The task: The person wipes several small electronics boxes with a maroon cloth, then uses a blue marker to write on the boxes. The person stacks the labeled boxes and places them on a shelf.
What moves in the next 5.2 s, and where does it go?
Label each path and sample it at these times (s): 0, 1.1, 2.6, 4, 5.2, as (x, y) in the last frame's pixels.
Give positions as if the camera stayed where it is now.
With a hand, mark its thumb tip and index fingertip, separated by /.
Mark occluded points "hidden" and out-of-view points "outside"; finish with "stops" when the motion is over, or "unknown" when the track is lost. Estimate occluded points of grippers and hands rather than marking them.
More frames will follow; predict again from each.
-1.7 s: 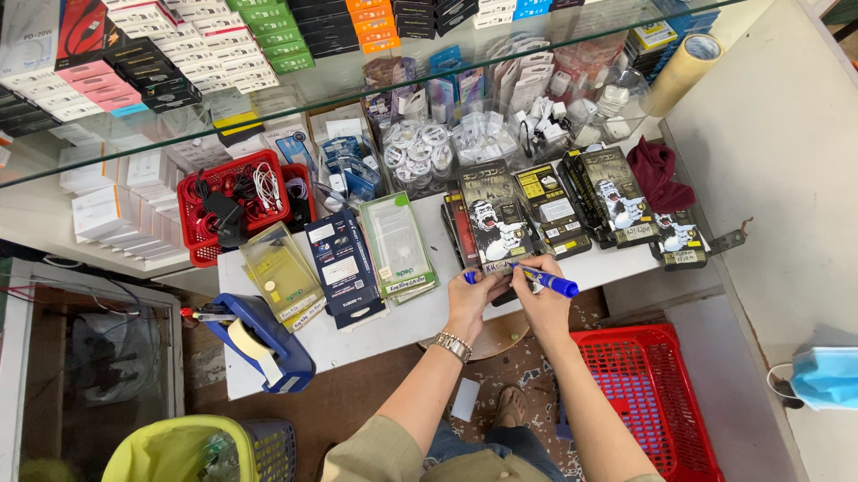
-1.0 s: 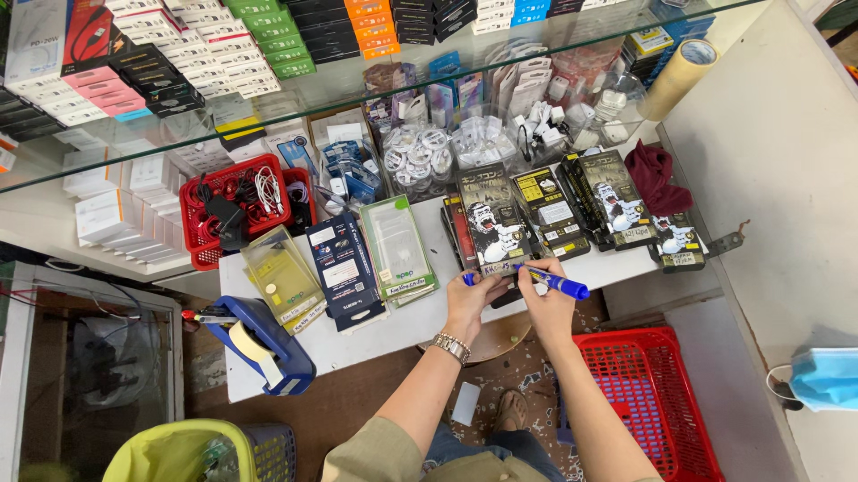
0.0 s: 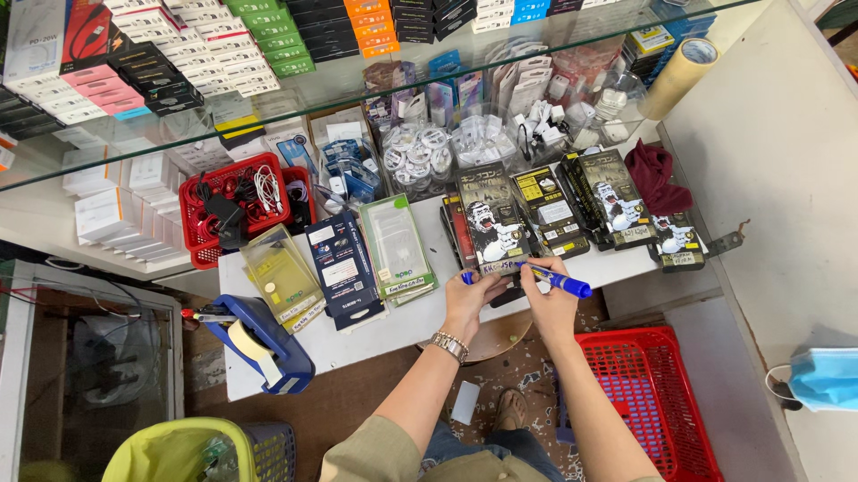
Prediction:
blue marker: (559, 281) (556, 281) (561, 282) (580, 250) (456, 236)
blue marker cap: (468, 277) (468, 278) (469, 278) (445, 259) (357, 253)
gorilla screen protector box: (492, 220) (492, 220) (494, 220) (498, 218) (398, 231)
left hand: (495, 274)/(476, 280) (495, 275)/(476, 279) (496, 276)/(477, 279) (464, 246)/(460, 260) (383, 241)/(371, 247)
right hand: (523, 268)/(530, 264) (523, 269)/(530, 265) (522, 269)/(526, 266) (560, 239)/(558, 227) (435, 239)/(440, 227)

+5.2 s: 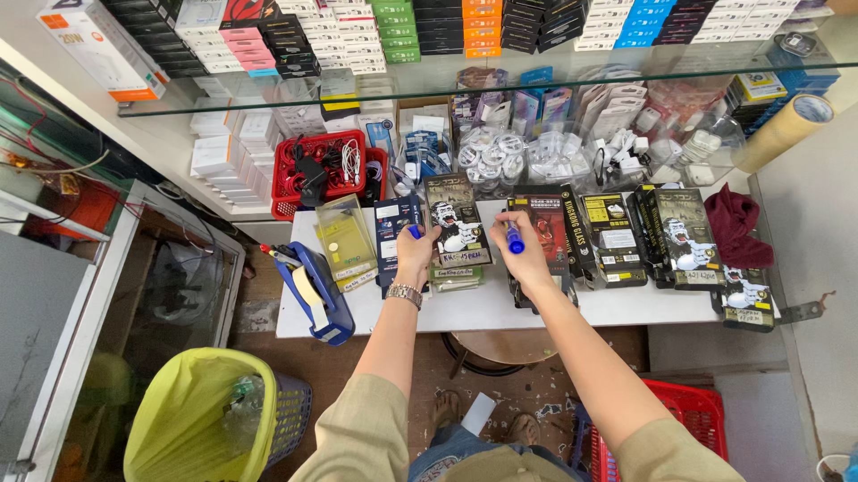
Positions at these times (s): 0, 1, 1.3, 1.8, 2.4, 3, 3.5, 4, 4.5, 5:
blue marker: (512, 233) (582, 269) (599, 266) (628, 285) (604, 279) (598, 280) (604, 279) (602, 278) (605, 278) (620, 274)
blue marker cap: (414, 232) (496, 245) (495, 249) (510, 263) stops
red and black screen protector box: (547, 234) (542, 223) (552, 228) (566, 233) (557, 230) stops
left hand: (440, 227)/(428, 230) (518, 251)/(505, 251) (523, 252)/(517, 250) (533, 263)/(532, 261) stops
right hand: (491, 231)/(499, 222) (567, 264)/(573, 245) (585, 256)/(587, 238) (595, 272)/(595, 263) (571, 271)/(576, 269) (567, 274)/(574, 271) (570, 272)/(577, 269) (572, 272)/(578, 269) (573, 271)/(578, 269) (587, 265)/(591, 264)

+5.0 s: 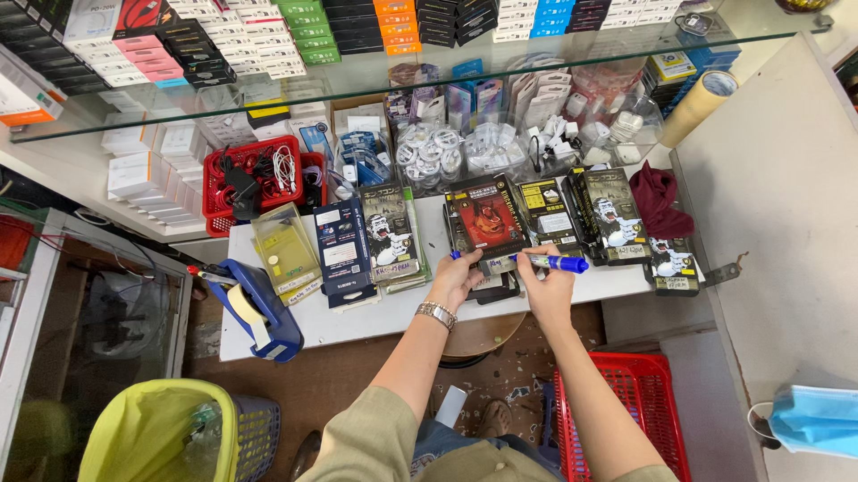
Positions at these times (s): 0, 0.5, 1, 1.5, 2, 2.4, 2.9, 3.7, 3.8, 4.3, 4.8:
right hand: (521, 256)/(525, 254) (514, 260)/(519, 258) (516, 260)/(521, 258) (517, 259)/(523, 258) (518, 258)/(525, 257) (516, 257)/(522, 255) (507, 268)/(512, 266) (509, 266)/(514, 264) stops

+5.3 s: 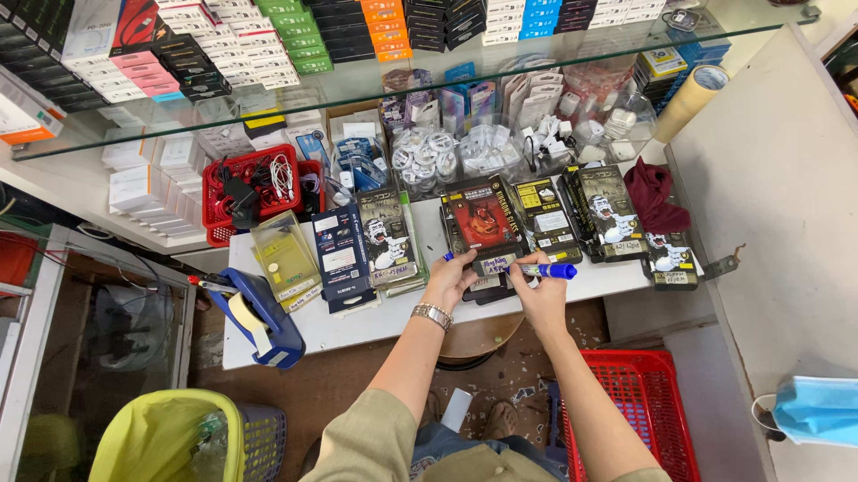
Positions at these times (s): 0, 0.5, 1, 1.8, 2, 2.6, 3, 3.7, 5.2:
blue marker: (543, 269) (543, 267) (516, 243) (521, 236) (524, 261) (445, 247) (502, 240) (542, 267) (559, 263)
blue marker cap: (448, 257) (447, 257) (423, 256) (428, 250) (443, 259) (359, 241) (409, 241) (451, 265) (465, 258)
red and black screen protector box: (483, 225) (482, 224) (454, 229) (367, 225) (367, 225) (367, 225) hidden hidden hidden
gorilla screen protector box: hidden hidden hidden (473, 243) (477, 240) (400, 225) (379, 223) (385, 230) (385, 230)
gorilla screen protector box: hidden hidden hidden hidden hidden (475, 252) (475, 252) (487, 235) (496, 213)
left hand: (472, 249)/(470, 251) (470, 250)/(469, 251) (443, 252)/(437, 257) (445, 252)/(434, 255) (464, 261)/(450, 266) (390, 243)/(377, 243) (425, 243)/(415, 246) (475, 263)/(467, 264) (494, 249)/(480, 255)
right hand: (512, 266)/(517, 265) (514, 264)/(519, 264) (489, 241)/(495, 226) (504, 227)/(507, 219) (506, 257)/(510, 245) (426, 242)/(431, 228) (485, 233)/(490, 222) (523, 254)/(523, 239) (519, 260)/(525, 256)

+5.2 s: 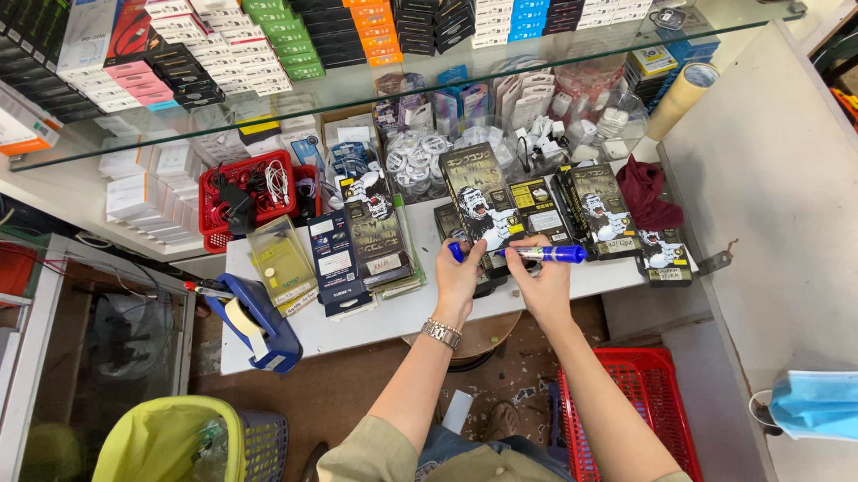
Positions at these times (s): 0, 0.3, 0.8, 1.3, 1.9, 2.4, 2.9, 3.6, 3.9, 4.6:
blue marker: (547, 253) (559, 252) (555, 255) (570, 255) (568, 254) (563, 255) (569, 255) (576, 255) (568, 255) (575, 254)
right hand: (507, 252)/(513, 247) (517, 250)/(521, 246) (516, 253)/(523, 250) (528, 248)/(532, 245) (526, 249)/(530, 246) (524, 252)/(529, 250) (528, 250)/(534, 248) stops

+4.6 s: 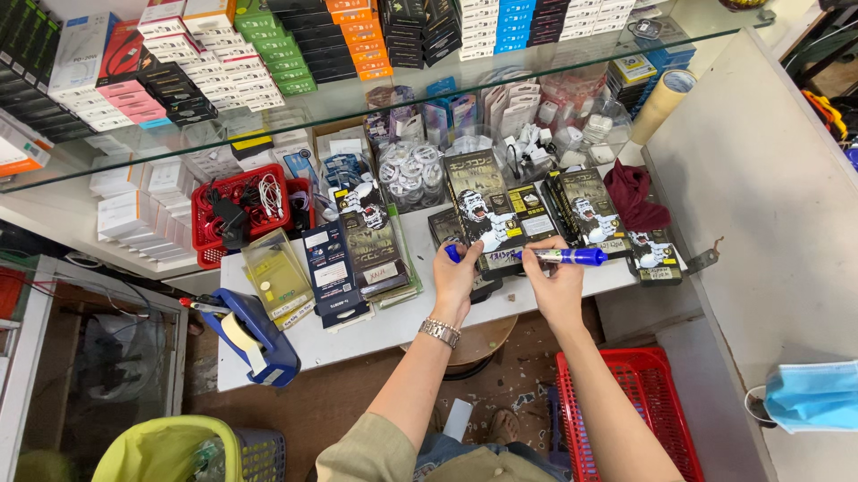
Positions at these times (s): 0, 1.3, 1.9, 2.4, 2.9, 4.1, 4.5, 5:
blue marker: (566, 256) (562, 256) (440, 220) (485, 222) (533, 249) (565, 245) (574, 256) (566, 251)
blue marker cap: (453, 253) (451, 254) (346, 240) (374, 231) (441, 267) (454, 250) (449, 246) (443, 242)
gorilla screen protector box: (484, 210) (484, 212) (376, 206) (354, 208) stops
gorilla screen protector box: hidden hidden (448, 261) (448, 261) (460, 246) (447, 249) stops
left hand: (480, 243)/(466, 253) (478, 244)/(463, 253) (374, 231)/(363, 242) (390, 225)/(383, 227) (458, 266)/(448, 272) (472, 250)/(460, 256) (495, 252)/(468, 243) (471, 243)/(455, 243)
right hand: (523, 252)/(528, 250) (523, 259)/(528, 256) (415, 224)/(418, 204) (462, 215)/(465, 205) (514, 244)/(514, 232) (546, 239)/(546, 228) (557, 250)/(556, 240) (547, 244)/(546, 235)

